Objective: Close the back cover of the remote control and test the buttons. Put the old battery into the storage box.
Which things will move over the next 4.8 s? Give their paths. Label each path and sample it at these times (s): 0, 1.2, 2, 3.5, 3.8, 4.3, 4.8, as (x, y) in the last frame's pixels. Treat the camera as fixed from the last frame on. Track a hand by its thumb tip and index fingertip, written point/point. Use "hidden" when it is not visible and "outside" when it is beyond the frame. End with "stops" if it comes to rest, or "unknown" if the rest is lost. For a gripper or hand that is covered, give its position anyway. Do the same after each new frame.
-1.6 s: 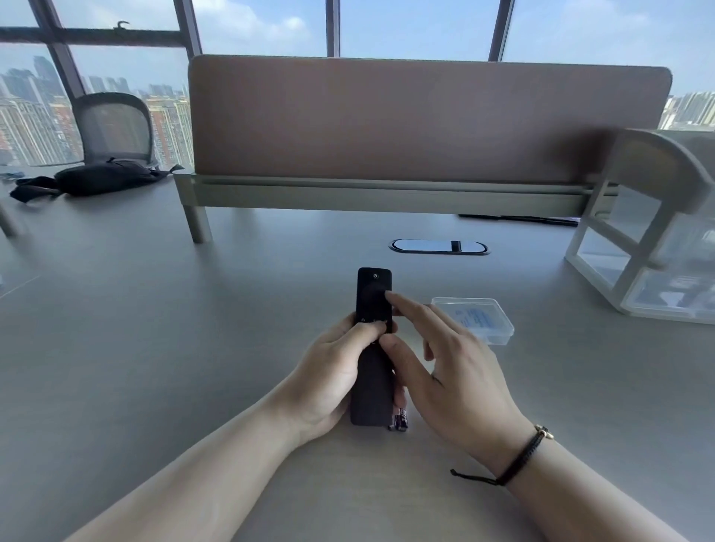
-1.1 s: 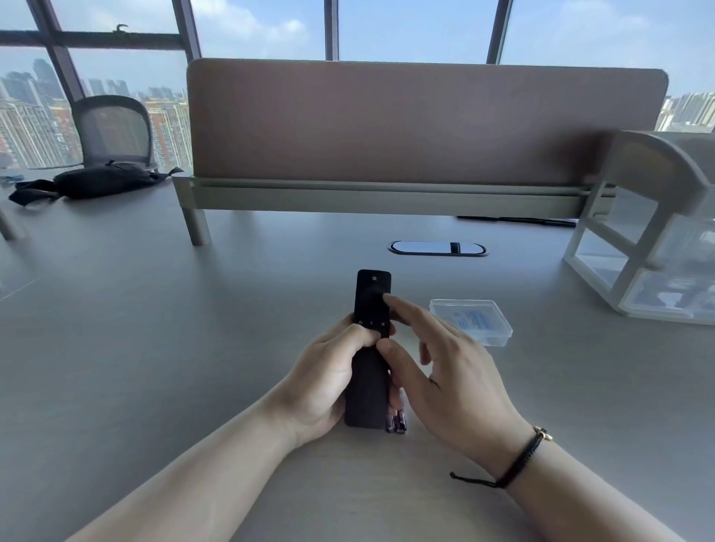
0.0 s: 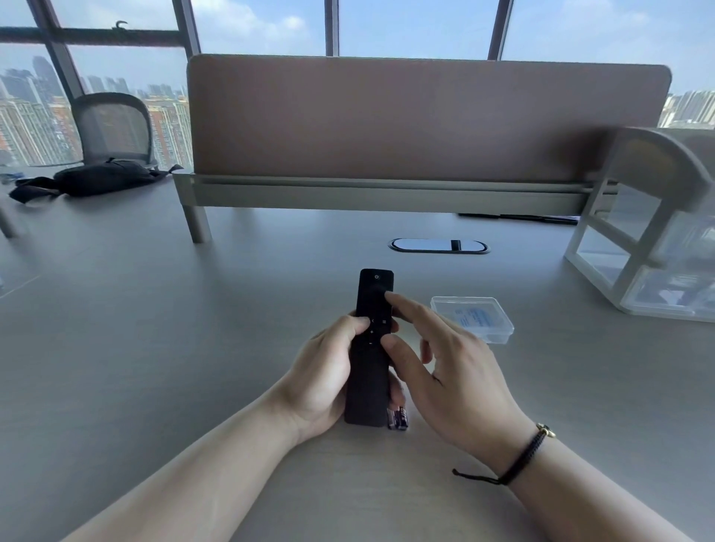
black remote control: (371, 348) (361, 346) (357, 348) (278, 345) stops
small clear plastic box: (473, 318) (473, 318) (473, 318) (402, 337) (397, 341) (396, 340) (402, 341)
left hand: (372, 318)/(405, 335) (373, 317)/(392, 329) (364, 307)/(386, 330) (392, 356)/(383, 298) (383, 346)/(378, 308) (385, 360)/(377, 313) (385, 365)/(368, 305)
right hand: (389, 337)/(383, 292) (384, 341)/(380, 300) (386, 342)/(377, 300) (400, 361)/(394, 317) (391, 366)/(393, 324) (388, 361)/(394, 326) (392, 345)/(405, 308)

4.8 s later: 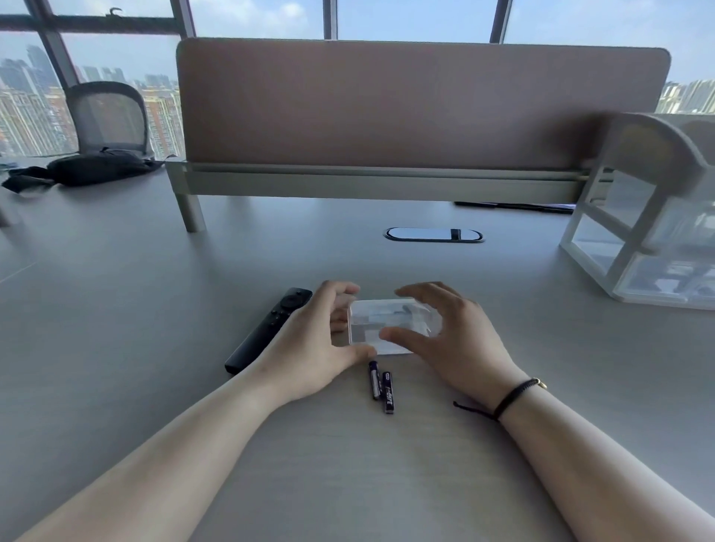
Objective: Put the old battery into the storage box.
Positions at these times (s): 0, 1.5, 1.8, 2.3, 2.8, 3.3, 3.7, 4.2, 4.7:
small clear plastic box: (391, 326) (384, 314) (384, 314) (400, 332) (393, 327) (389, 322) (392, 324) (389, 328) (388, 330)
pair of black batteries: (382, 387) (375, 379) (370, 371) (398, 305) (361, 335) (361, 335) (361, 335) (361, 335) hidden
left hand: (374, 351)/(358, 292) (380, 341)/(358, 286) (378, 345)/(361, 287) (396, 371)/(375, 307) (390, 366)/(356, 309) (388, 360)/(357, 270) (385, 354)/(365, 294) (375, 351)/(364, 324) (373, 349)/(367, 331)
right hand: (381, 330)/(395, 295) (366, 372)/(384, 372) (373, 365)/(370, 360) (406, 315)/(411, 318) (393, 306)/(412, 341) (382, 311)/(381, 332) (390, 310)/(386, 339) (399, 319)/(403, 309) (390, 321)/(383, 307)

